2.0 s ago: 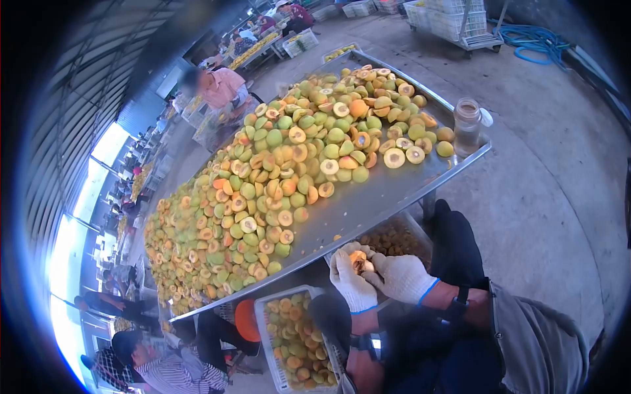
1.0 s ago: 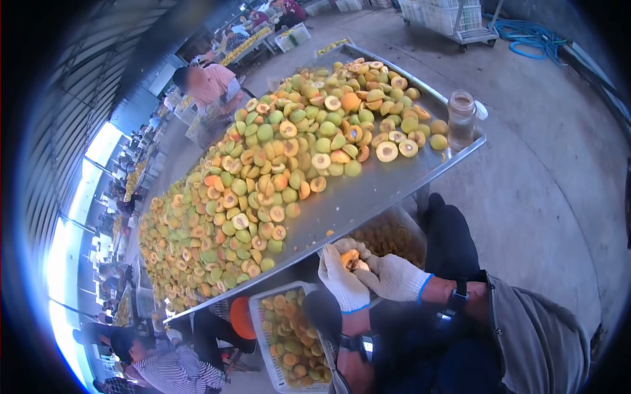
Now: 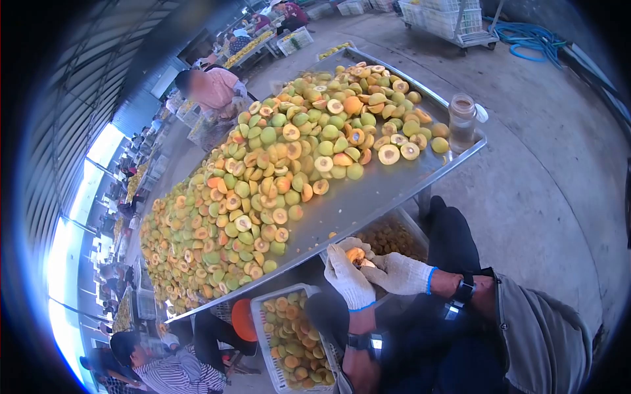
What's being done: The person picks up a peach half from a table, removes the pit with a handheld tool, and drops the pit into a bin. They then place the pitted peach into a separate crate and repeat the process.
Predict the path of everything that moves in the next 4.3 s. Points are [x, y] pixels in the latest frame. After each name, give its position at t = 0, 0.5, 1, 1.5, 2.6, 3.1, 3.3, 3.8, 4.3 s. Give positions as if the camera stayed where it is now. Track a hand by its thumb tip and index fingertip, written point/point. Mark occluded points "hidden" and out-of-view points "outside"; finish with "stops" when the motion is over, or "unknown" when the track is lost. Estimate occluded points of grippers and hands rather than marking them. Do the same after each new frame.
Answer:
metal pitting tool: [367, 264] [372, 264] [373, 265] [372, 269] [374, 271] [380, 267] [379, 266] [378, 259] [378, 268]
orange peach half: [355, 256] [363, 257] [367, 260] [367, 263] [366, 262] [370, 257] [369, 255] [339, 269] [297, 362]
left hand: [332, 246]/[356, 245] [342, 244]/[365, 246] [351, 239]/[373, 251] [349, 242]/[375, 256] [345, 246]/[367, 253] [352, 244]/[371, 253] [351, 239]/[368, 250] [312, 266]/[334, 254] [310, 355]/[303, 355]
right hand: [363, 270]/[365, 272] [367, 271]/[368, 275] [369, 271]/[376, 283] [370, 274]/[382, 296] [370, 276]/[375, 279] [378, 273]/[388, 272] [377, 272]/[387, 268] [376, 266]/[383, 264] [379, 277]/[387, 280]

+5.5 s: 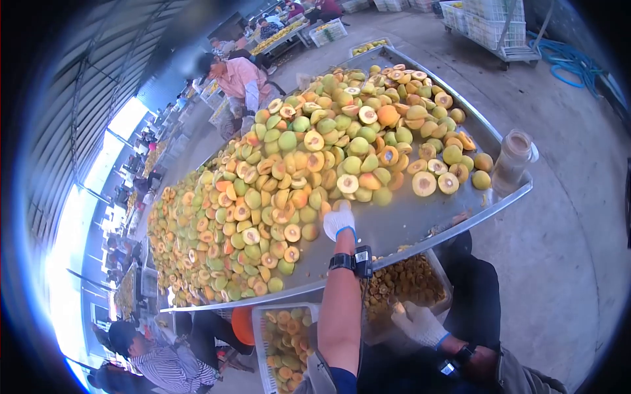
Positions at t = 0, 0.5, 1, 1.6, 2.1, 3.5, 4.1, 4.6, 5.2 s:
metal pitting tool: [398, 307] [406, 301] [384, 321] [382, 324] [382, 324] [381, 337] [386, 349] [399, 308] [393, 310]
yellow-green peach half: [341, 205] [352, 243] [359, 317] [369, 323] [371, 321] [374, 331] [378, 344] [349, 321] [284, 383]
left hand: [346, 200]/[342, 213] [354, 238]/[353, 234] [344, 315]/[355, 300] [348, 315]/[366, 304] [349, 309]/[369, 301] [353, 309]/[379, 322] [367, 320]/[389, 339] [325, 311]/[347, 305] [281, 380]/[281, 383]
right hand: [396, 315]/[403, 313] [402, 307]/[404, 309] [385, 331]/[388, 320] [381, 333]/[385, 312] [380, 333]/[382, 321] [378, 342]/[383, 356] [387, 349]/[399, 363] [402, 305]/[405, 329] [393, 316]/[397, 330]

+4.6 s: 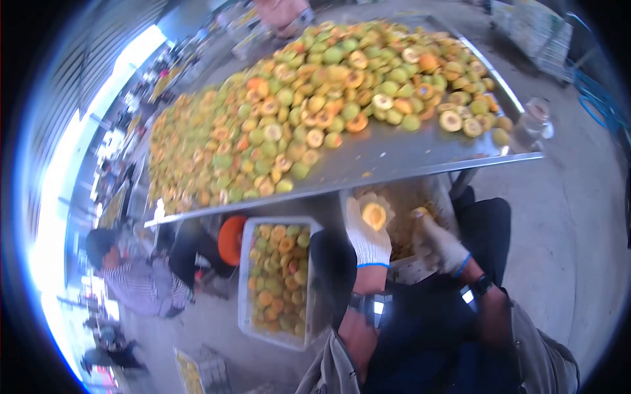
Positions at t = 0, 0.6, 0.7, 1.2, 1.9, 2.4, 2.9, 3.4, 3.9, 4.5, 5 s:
metal pitting tool: [421, 216] [414, 218] [415, 214] [411, 221] [425, 214] [425, 214] [424, 223] [421, 227] [422, 233] [428, 239] [420, 244]
yellow-green peach half: [374, 215] [264, 310] hidden hidden hidden hidden hidden hidden hidden hidden hidden
pale yellow peach half: [383, 101] [383, 101] [383, 101] [383, 101] [383, 118] [404, 201] [414, 214] [413, 217] [419, 220] [430, 229] [429, 233]
left hand: [348, 202]/[371, 200] [262, 305]/[260, 309] [259, 291]/[256, 292] [391, 131]/[384, 129] [387, 112]/[378, 110] [404, 202]/[405, 193] [402, 197]/[414, 202] [400, 195]/[416, 199] [403, 195]/[424, 206] [422, 201]/[435, 223] [433, 215]/[439, 237]
right hand: [425, 213]/[423, 242] [415, 223]/[414, 242] [415, 220]/[414, 240] [412, 224]/[408, 239] [424, 216]/[420, 228] [426, 223]/[423, 232] [426, 232]/[425, 233] [422, 233]/[421, 229] [423, 240]/[424, 234] [427, 241]/[428, 269] [424, 245]/[427, 269]

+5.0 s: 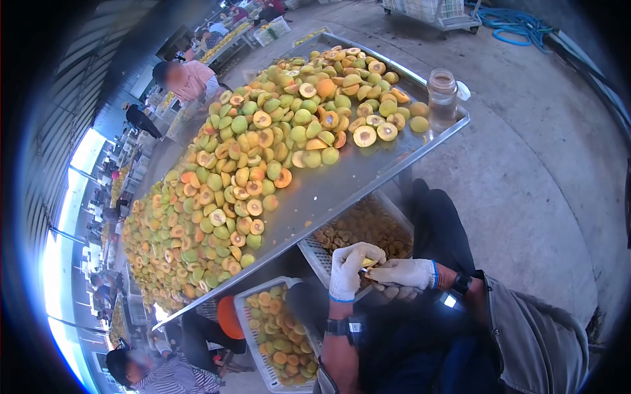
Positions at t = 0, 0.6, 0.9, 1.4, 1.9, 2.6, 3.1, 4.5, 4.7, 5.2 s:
metal pitting tool: [366, 273] [373, 265] [374, 257] [361, 254] [361, 249] [362, 260] [373, 225] [344, 247] [344, 249] [342, 257]
pale yellow peach half: [368, 262] [363, 257] [350, 252] [267, 354] hidden hidden hidden hidden hidden hidden
large yellow peach half: [312, 159] [312, 159] [312, 159] [312, 159] [312, 159] [312, 159] [312, 159] [329, 244] [331, 247] [330, 252]
left hand: [364, 246]/[380, 260] [343, 239]/[365, 245] [332, 239]/[351, 242] [252, 351]/[259, 347] [271, 364]/[267, 366] [354, 249]/[352, 244] [302, 175]/[296, 173] [302, 247]/[323, 228] [304, 249]/[326, 230] [299, 252]/[323, 236]
right hand: [370, 273]/[383, 291] [370, 273]/[376, 272] [372, 263]/[383, 259] [358, 265]/[357, 260] [359, 259]/[364, 261] [360, 267]/[365, 259] [372, 232]/[376, 243] [346, 254]/[353, 255] [345, 258]/[352, 254] [342, 266]/[348, 257]

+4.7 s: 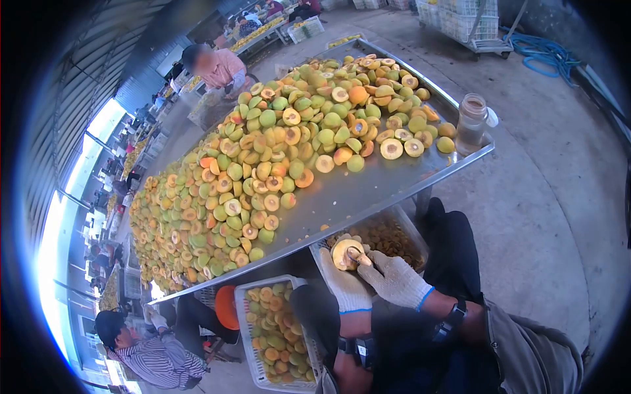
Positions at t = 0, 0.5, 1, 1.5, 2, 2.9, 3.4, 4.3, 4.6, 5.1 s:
metal pitting tool: [361, 258] [358, 266] [357, 270] [351, 278] [355, 285] [366, 279] [384, 246] [370, 245] [385, 235] [395, 232]
large yellow peach half: [347, 254] [346, 259] [344, 263] [339, 269] [348, 274] [354, 264] [265, 315] hidden hidden hidden
green peach half: [355, 163] [355, 163] [355, 163] [355, 163] [355, 163] [355, 163] [355, 163] [355, 163] [355, 163] [355, 176]
left hand: [320, 252]/[345, 237] [316, 255]/[341, 243] [312, 257]/[343, 246] [306, 264]/[337, 254] [321, 256]/[353, 262] [332, 250]/[353, 247] [254, 313]/[256, 308] [266, 280]/[268, 275] [355, 174]/[347, 167] [359, 170]/[355, 169]
right hand: [362, 267]/[367, 263] [357, 275]/[363, 266] [359, 282]/[360, 276] [351, 289]/[355, 280] [353, 289]/[361, 308] [373, 272]/[378, 291] [386, 238]/[385, 256] [372, 245]/[373, 264] [384, 238]/[382, 254] [395, 235]/[392, 251]

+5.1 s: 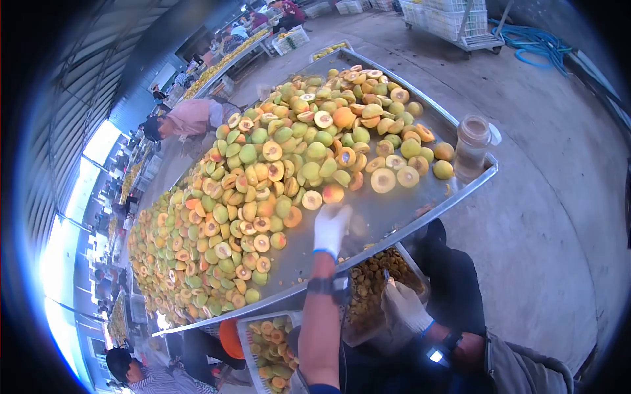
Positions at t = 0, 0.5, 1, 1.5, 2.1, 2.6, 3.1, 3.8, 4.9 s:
metal pitting tool: [388, 279] [362, 304] [357, 315] [359, 319] [353, 331] [353, 335] [365, 334] [372, 302] [377, 297]
green peach half: [344, 217] [344, 297] [343, 314] [349, 314] [347, 326] [347, 330] [350, 316] [263, 381] hidden
left hand: [347, 211]/[343, 209] [328, 293]/[338, 280] [326, 308]/[341, 294] [326, 302]/[344, 298] [324, 310]/[354, 319] [325, 314]/[358, 323] [320, 303]/[346, 305] [263, 373]/[263, 369] [317, 199]/[306, 190]
right hand: [388, 282]/[386, 299] [363, 315]/[363, 310] [357, 325]/[360, 316] [357, 330]/[362, 323] [354, 337]/[370, 353] [354, 340]/[372, 353] [372, 328]/[381, 346] [375, 298]/[378, 314] [376, 303]/[380, 315]

